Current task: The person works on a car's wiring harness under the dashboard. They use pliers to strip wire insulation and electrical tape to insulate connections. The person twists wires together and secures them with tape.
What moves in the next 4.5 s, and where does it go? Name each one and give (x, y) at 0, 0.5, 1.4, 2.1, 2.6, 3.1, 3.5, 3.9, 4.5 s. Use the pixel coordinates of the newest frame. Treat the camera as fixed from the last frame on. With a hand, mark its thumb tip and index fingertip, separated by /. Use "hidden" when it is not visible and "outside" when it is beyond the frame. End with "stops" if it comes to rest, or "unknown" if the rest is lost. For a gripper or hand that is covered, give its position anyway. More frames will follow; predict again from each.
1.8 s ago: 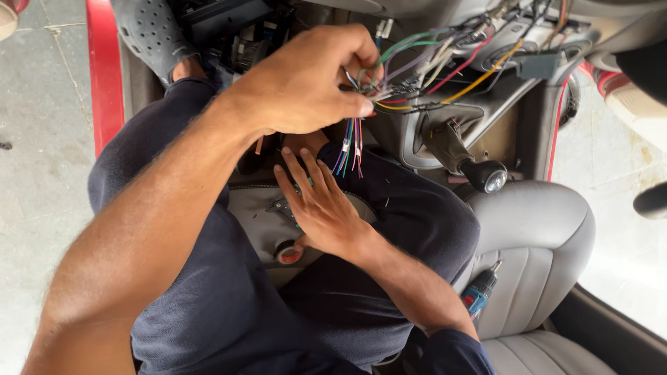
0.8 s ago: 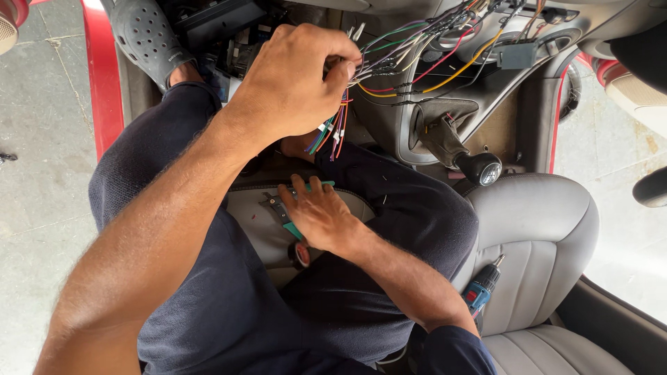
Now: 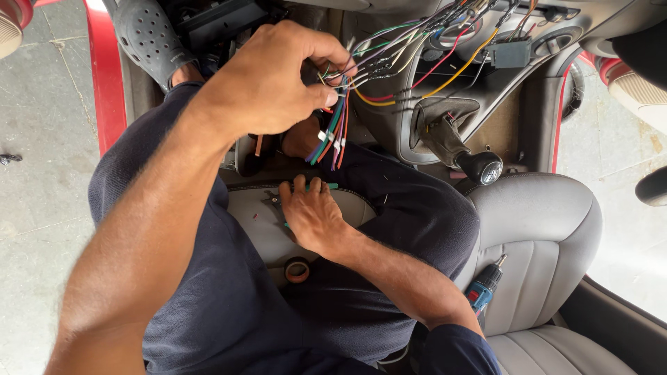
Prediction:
multicolored wiring harness: (344, 92) (327, 88) (329, 95) (330, 97) (330, 97) (350, 91) (357, 88) (368, 94) (379, 94)
green-handled wire stripper pliers: (294, 203) (378, 125) (352, 122) (351, 123) (358, 127) (409, 106) (416, 107) (409, 103) (425, 100)
left hand: (332, 97)/(349, 69) (334, 68)/(330, 60) (337, 94)/(331, 83) (333, 102)/(333, 90) (333, 101)/(328, 93) (340, 90)/(340, 54) (357, 93)/(365, 76) (361, 97)/(362, 91) (374, 96)/(373, 62)
right hand: (301, 229)/(297, 191) (412, 153)/(352, 109) (343, 136)/(343, 105) (335, 136)/(341, 106) (337, 138)/(348, 112) (388, 117)/(400, 74) (387, 121)/(405, 69) (393, 120)/(397, 63) (409, 115)/(405, 79)

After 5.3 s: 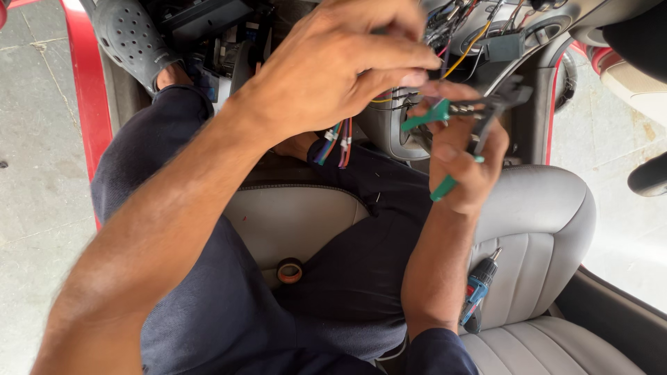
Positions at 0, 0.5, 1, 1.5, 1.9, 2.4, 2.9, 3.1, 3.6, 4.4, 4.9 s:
multicolored wiring harness: (365, 99) (378, 91) (385, 94) (385, 95) (384, 91) (377, 86) (375, 87) (374, 88) (374, 85) (381, 84) (374, 88)
green-handled wire stripper pliers: (467, 120) (457, 106) (448, 107) (448, 106) (447, 104) (452, 104) (452, 104) (450, 105) (453, 102) (452, 106) (422, 101)
left hand: (419, 78)/(429, 63) (451, 70)/(462, 57) (440, 81)/(444, 73) (433, 83)/(443, 70) (436, 97)/(444, 68) (445, 92)/(449, 66) (443, 91)/(453, 62) (441, 92)/(452, 63) (451, 87)/(446, 70) (445, 47)/(434, 33) (417, 17)/(421, 45)
right hand: (437, 152)/(446, 92) (431, 101)/(467, 73) (426, 100)/(456, 70) (432, 97)/(452, 72) (431, 94)/(450, 72) (436, 95)/(454, 75) (436, 95)/(453, 76) (434, 96)/(454, 75) (430, 99)/(445, 79) (427, 99)/(439, 82) (396, 111)/(401, 64)

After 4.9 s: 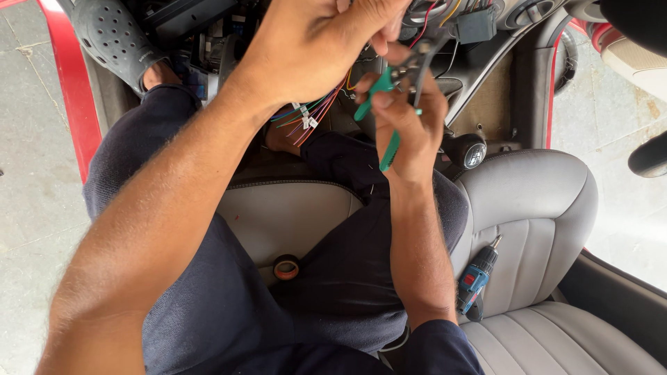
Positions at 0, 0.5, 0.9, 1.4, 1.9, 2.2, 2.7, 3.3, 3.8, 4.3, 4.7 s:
multicolored wiring harness: (349, 78) (365, 69) (359, 73) (345, 74) (348, 77) (347, 77) (343, 75) (351, 76) (352, 56) (356, 53) (330, 43)
green-handled wire stripper pliers: (404, 89) (432, 104) (462, 95) (431, 83) (427, 80) (427, 83) (423, 85) (425, 89) (452, 152) (254, 217) (295, 196)
left hand: outside/(395, 29) (377, 40)/(420, 21) (422, 52)/(416, 48) (418, 41)/(429, 26) (417, 47)/(422, 36) (418, 48)/(426, 33) (419, 70)/(426, 38) (424, 61)/(417, 44) (418, 69)/(370, 25) (402, 14)/(412, 6) outside
right hand: (377, 100)/(381, 51) (422, 136)/(414, 75) (427, 111)/(447, 56) (405, 87)/(440, 43) (403, 79)/(433, 47) (405, 74)/(430, 44) (398, 79)/(419, 55) (395, 92)/(405, 74) (412, 176)/(413, 121) (258, 270)/(247, 230) (288, 214)/(276, 176)

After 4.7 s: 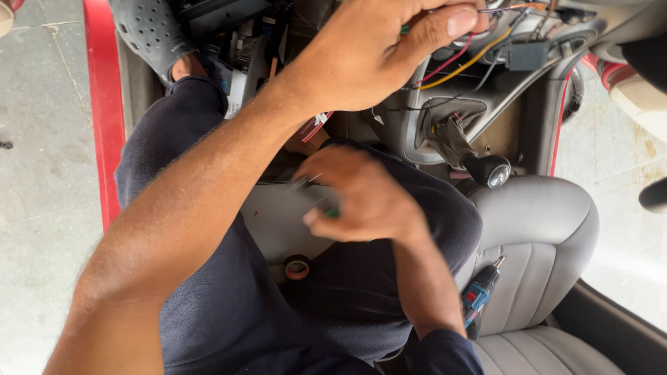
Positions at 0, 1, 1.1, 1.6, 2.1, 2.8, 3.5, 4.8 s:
multicolored wiring harness: (386, 57) (388, 71) (395, 70) (394, 100) (407, 103) (401, 97) (403, 96) (406, 106)
green-handled wire stripper pliers: (321, 198) (339, 137) (338, 130) (449, 144) (447, 137) (443, 135) (441, 140) (466, 141)
left hand: (452, 21)/(473, 10) (441, 16)/(454, 24) (437, 20)/(452, 27) outside/(448, 6) (458, 55)/(432, 62) (447, 42)/(417, 45) (442, 32)/(432, 28) outside/(415, 40)
right hand: (312, 215)/(304, 177) (345, 165)/(338, 112) (342, 156)/(334, 101) (426, 178)/(433, 104) (420, 167)/(431, 92) (416, 164)/(427, 93) (416, 170)/(425, 93) (459, 165)/(451, 93)

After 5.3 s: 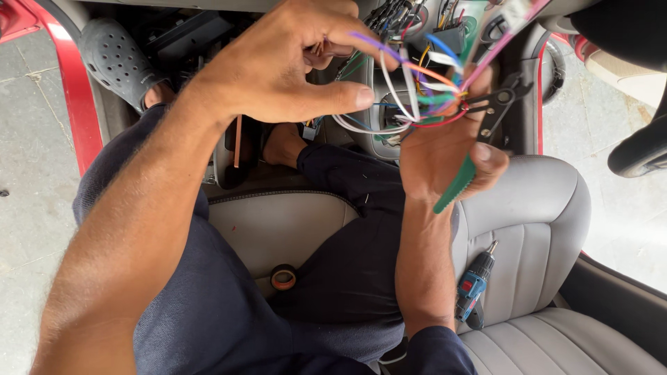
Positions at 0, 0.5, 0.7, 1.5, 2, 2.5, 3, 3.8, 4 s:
multicolored wiring harness: (427, 94) (404, 90) (396, 90) (378, 107) (360, 116) (362, 107) (346, 109) stops
green-handled wire stripper pliers: (482, 127) (459, 123) (455, 125) (421, 146) (391, 148) (400, 134) (372, 145) stops
left hand: (367, 102)/(387, 68) (389, 111)/(393, 94) (392, 110)/(393, 93) (379, 77)/(372, 76) (386, 86)/(382, 78) (371, 30)/(336, 55) (398, 74)/(402, 61) (401, 75)/(396, 55) (401, 66)/(393, 55)
right hand: (484, 151)/(478, 78) (456, 155)/(449, 83) (452, 159)/(436, 93) (416, 178)/(390, 120) (367, 179)/(363, 112) (373, 152)/(383, 92) (343, 159)/(351, 96) (341, 161)/(353, 94) (344, 165)/(352, 97)

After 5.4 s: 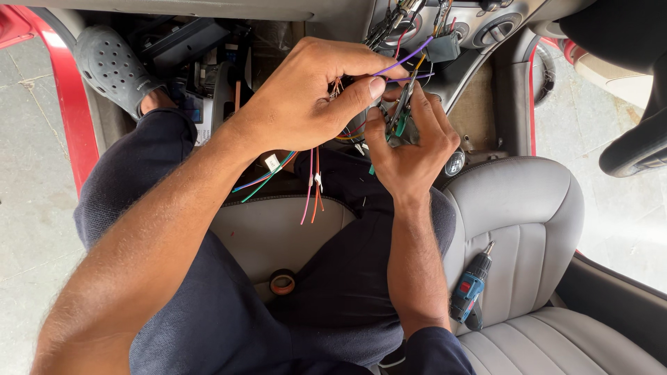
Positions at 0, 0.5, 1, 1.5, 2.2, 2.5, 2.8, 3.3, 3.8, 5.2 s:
multicolored wiring harness: (339, 120) (338, 121) (340, 117) (336, 128) (337, 121) (336, 114) (337, 117) (341, 116) (333, 139) (341, 145)
green-handled wire stripper pliers: (399, 112) (399, 110) (397, 121) (401, 132) (397, 119) (397, 118) (403, 118) (409, 122) (395, 130) (393, 133)
left hand: (376, 86)/(395, 73) (382, 81)/(399, 68) (392, 108)/(372, 87) (398, 120)/(377, 101) (388, 90)/(394, 87) (392, 112)/(394, 81) (397, 115)/(356, 89) (414, 109)/(350, 104) (382, 112)/(372, 97) (401, 142)/(347, 119)
right hand: (375, 110)/(397, 76) (378, 103)/(402, 77) (373, 121)/(388, 96) (375, 138)/(380, 115) (374, 118)/(387, 97) (376, 119)/(388, 96) (380, 119)/(393, 90) (383, 117)/(396, 94) (376, 132)/(387, 119) (374, 135)/(379, 115)

